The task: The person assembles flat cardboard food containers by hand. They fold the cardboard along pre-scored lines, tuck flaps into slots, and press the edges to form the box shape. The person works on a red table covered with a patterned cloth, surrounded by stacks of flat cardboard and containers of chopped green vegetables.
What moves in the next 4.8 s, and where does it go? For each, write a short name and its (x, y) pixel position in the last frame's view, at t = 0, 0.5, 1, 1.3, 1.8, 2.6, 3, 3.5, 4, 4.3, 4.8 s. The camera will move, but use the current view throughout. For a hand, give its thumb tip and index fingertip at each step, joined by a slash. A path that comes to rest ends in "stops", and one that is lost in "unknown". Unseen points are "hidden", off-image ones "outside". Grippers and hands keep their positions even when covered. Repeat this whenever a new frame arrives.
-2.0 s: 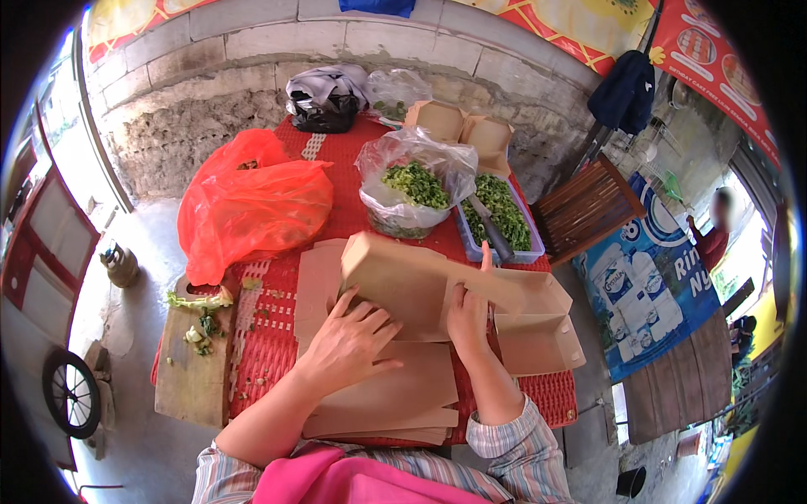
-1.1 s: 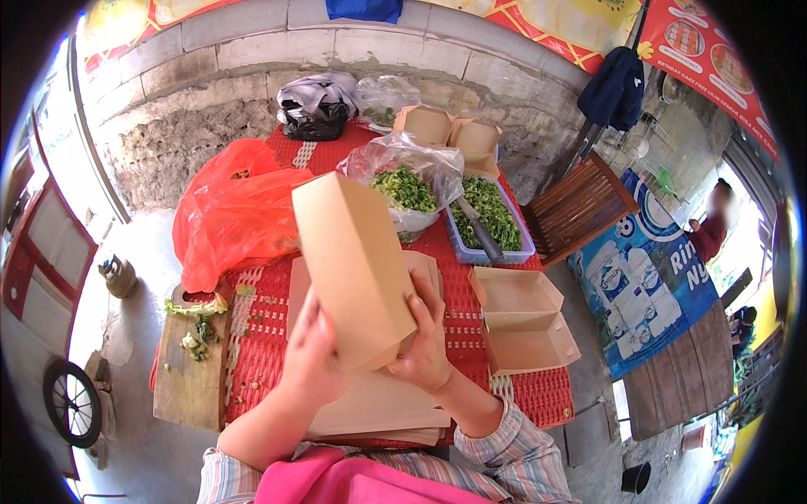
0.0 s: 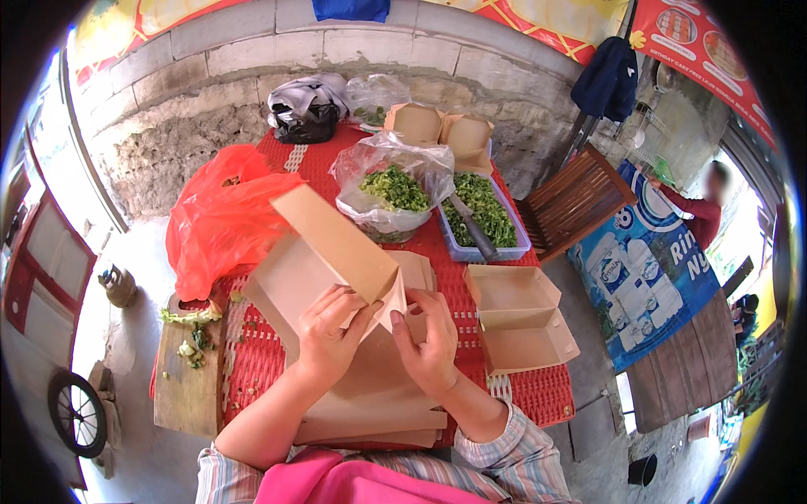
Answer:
brown cardboard food box: (330, 277) (331, 300) (329, 301) (328, 305) (325, 316) (338, 314) (333, 321) (338, 306) (327, 302) stops
left hand: (372, 307)/(370, 301) (375, 313)/(369, 307) (377, 311)/(371, 308) (378, 314)/(372, 309) (382, 316)/(376, 305) (397, 343)/(389, 305) (398, 337)/(387, 316) (400, 330)/(386, 316) (385, 306)/(382, 306) stops
right hand: (395, 314)/(406, 288) (399, 308)/(405, 301) (398, 306)/(401, 306) (392, 311)/(396, 307) (391, 316)/(397, 312) (416, 303)/(425, 291) (396, 306)/(409, 275) (414, 286)/(413, 289) (401, 300)/(410, 300) (398, 301)/(401, 297) (395, 307)/(400, 301)

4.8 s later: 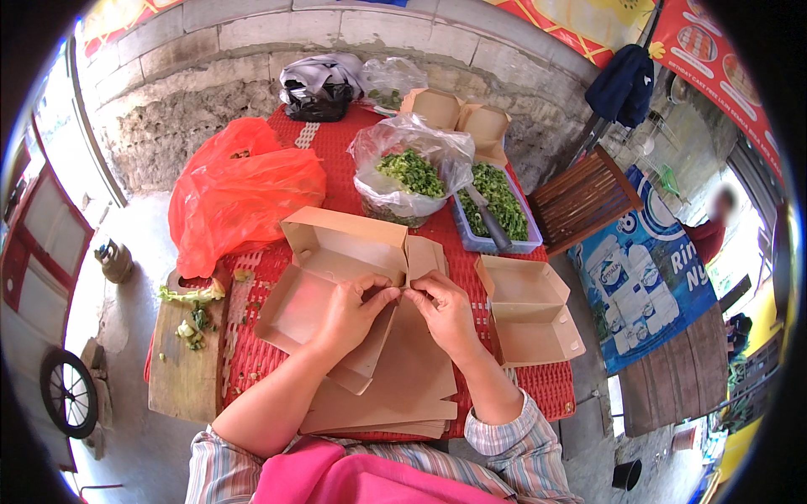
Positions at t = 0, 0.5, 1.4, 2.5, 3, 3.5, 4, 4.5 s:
brown cardboard food box: (334, 285) (333, 286) (388, 258) (340, 247) (311, 269) (301, 282) (303, 258) (305, 258)
left hand: (394, 288)/(389, 288) (393, 290)/(392, 284) (415, 381)/(433, 332) (382, 323)/(385, 304) (375, 305)/(380, 282) (370, 291)/(368, 275) (371, 292)/(366, 284) (376, 293)/(372, 288)
right hand: (407, 293)/(412, 288) (411, 297)/(412, 290) (453, 271)/(454, 280) (395, 294)/(399, 272) (402, 290)/(401, 279) (399, 289)/(401, 280) (395, 291)/(395, 285) (396, 292)/(396, 287)

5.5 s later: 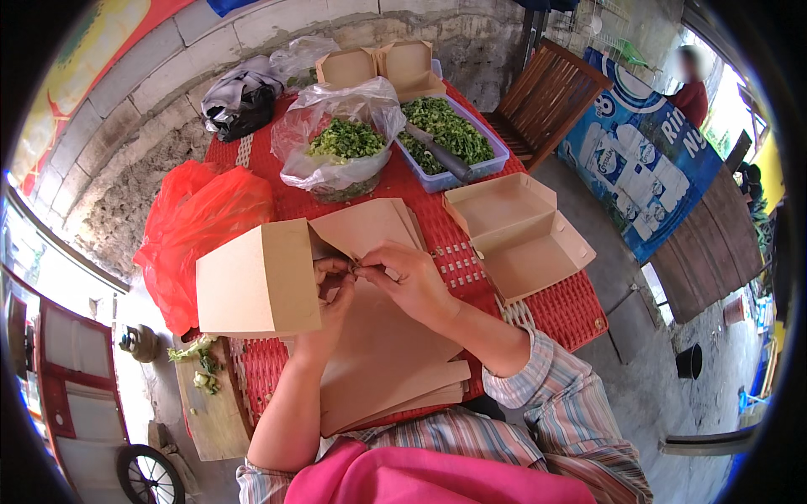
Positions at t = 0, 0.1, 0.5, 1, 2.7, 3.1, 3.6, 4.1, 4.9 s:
brown cardboard food box: (265, 280) (264, 280) (265, 279) (275, 312) (316, 255) (283, 267) (312, 299) (300, 316) (308, 308)
left hand: (348, 279)/(340, 264) (347, 280)/(339, 265) (351, 279)/(344, 268) (346, 283)/(335, 263) (366, 305)/(363, 290) (296, 269)/(282, 256) (333, 294)/(314, 264) (330, 291)/(319, 292) (348, 287)/(337, 288)
right hand: (362, 272)/(364, 265) (363, 272)/(363, 266) (364, 276)/(364, 272) (364, 276)/(359, 264) (398, 231)/(405, 219) (347, 331)/(339, 256) (359, 299)/(354, 246) (358, 296)/(343, 251) (366, 280)/(370, 271)

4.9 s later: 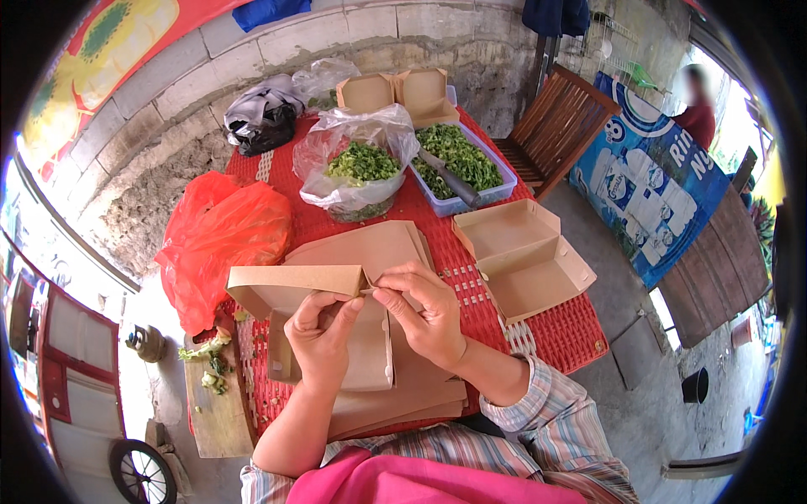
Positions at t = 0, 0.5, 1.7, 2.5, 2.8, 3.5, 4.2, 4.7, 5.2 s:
brown cardboard food box: (320, 318) (319, 320) (315, 319) (316, 316) (351, 302) (375, 316) (365, 331) (358, 349) (361, 338)
left hand: (359, 300)/(349, 301) (367, 303)/(354, 302) (366, 305)/(359, 303) (355, 306)/(359, 293) (326, 317)/(340, 300) (320, 292)/(300, 260) (270, 291)/(285, 248) (265, 331)/(310, 274) (303, 292)/(282, 249)
right hand: (376, 294)/(381, 286) (377, 297)/(380, 287) (381, 308)/(383, 299) (375, 296)/(383, 284) (411, 264)/(419, 252) (432, 243)/(442, 235) (461, 244)/(438, 210) (463, 278)/(428, 252) (448, 261)/(431, 240)

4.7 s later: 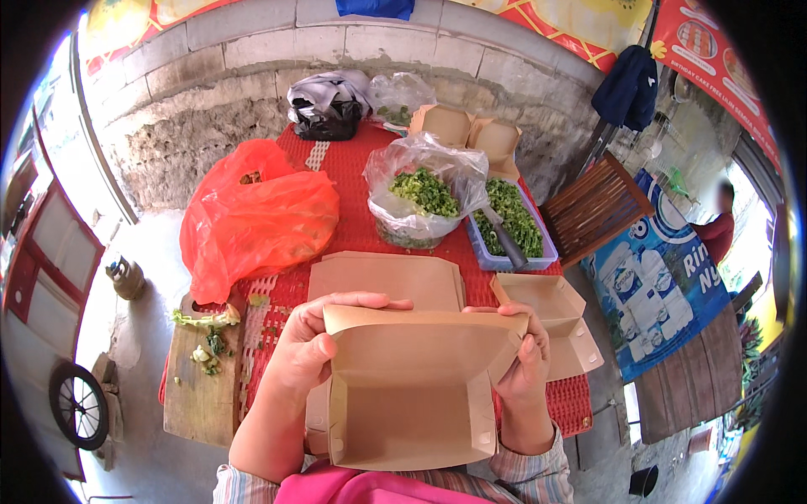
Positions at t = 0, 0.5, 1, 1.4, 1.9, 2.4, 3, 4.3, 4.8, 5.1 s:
brown cardboard food box: (416, 382) (409, 369) (403, 376) (407, 378) (415, 372) (441, 341) (433, 357) (425, 398) (412, 378) (417, 379)
left hand: (331, 344)/(379, 293) (360, 307)/(351, 256) (329, 310)/(336, 274) (333, 305)/(339, 279) (347, 288)/(372, 271) (366, 334)/(373, 283) (374, 322)/(392, 294) (375, 330)/(379, 347) (334, 295)/(349, 316) (325, 283)/(344, 299)
right hand: (528, 340)/(494, 306) (511, 319)/(495, 294) (492, 338)/(487, 316) (479, 327)/(479, 306) (490, 298)/(485, 278) (388, 343)/(379, 324) (387, 326)/(384, 315) (394, 336)/(399, 333) (480, 310)/(500, 270) (478, 321)/(513, 274)

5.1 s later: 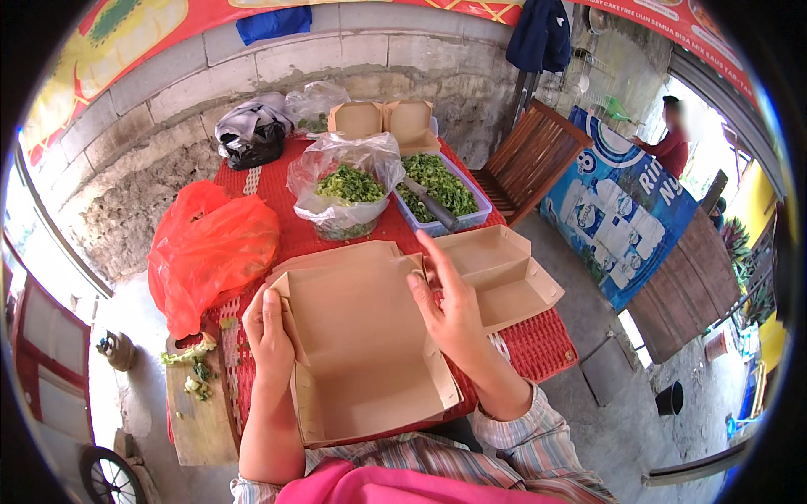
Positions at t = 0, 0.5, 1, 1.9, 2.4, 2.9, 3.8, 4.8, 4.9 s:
brown cardboard food box: (366, 350) (367, 367) (368, 369) (356, 367) (355, 368) (359, 371) (365, 382) (363, 394) (359, 398)
left hand: (265, 287)/(288, 297) (367, 295)/(370, 284) (376, 293)/(373, 289) (393, 317)/(387, 307) (389, 317)/(386, 304) (366, 307)/(359, 288) (379, 314)/(372, 309) (274, 377)/(288, 370) (278, 392)/(300, 393)
right hand: (406, 283)/(424, 232) (402, 303)/(398, 253) (397, 302)/(403, 257) (390, 308)/(390, 274) (394, 309)/(385, 283) (393, 311)/(387, 292) (393, 321)/(386, 310) (432, 338)/(439, 327) (429, 340)/(438, 323)

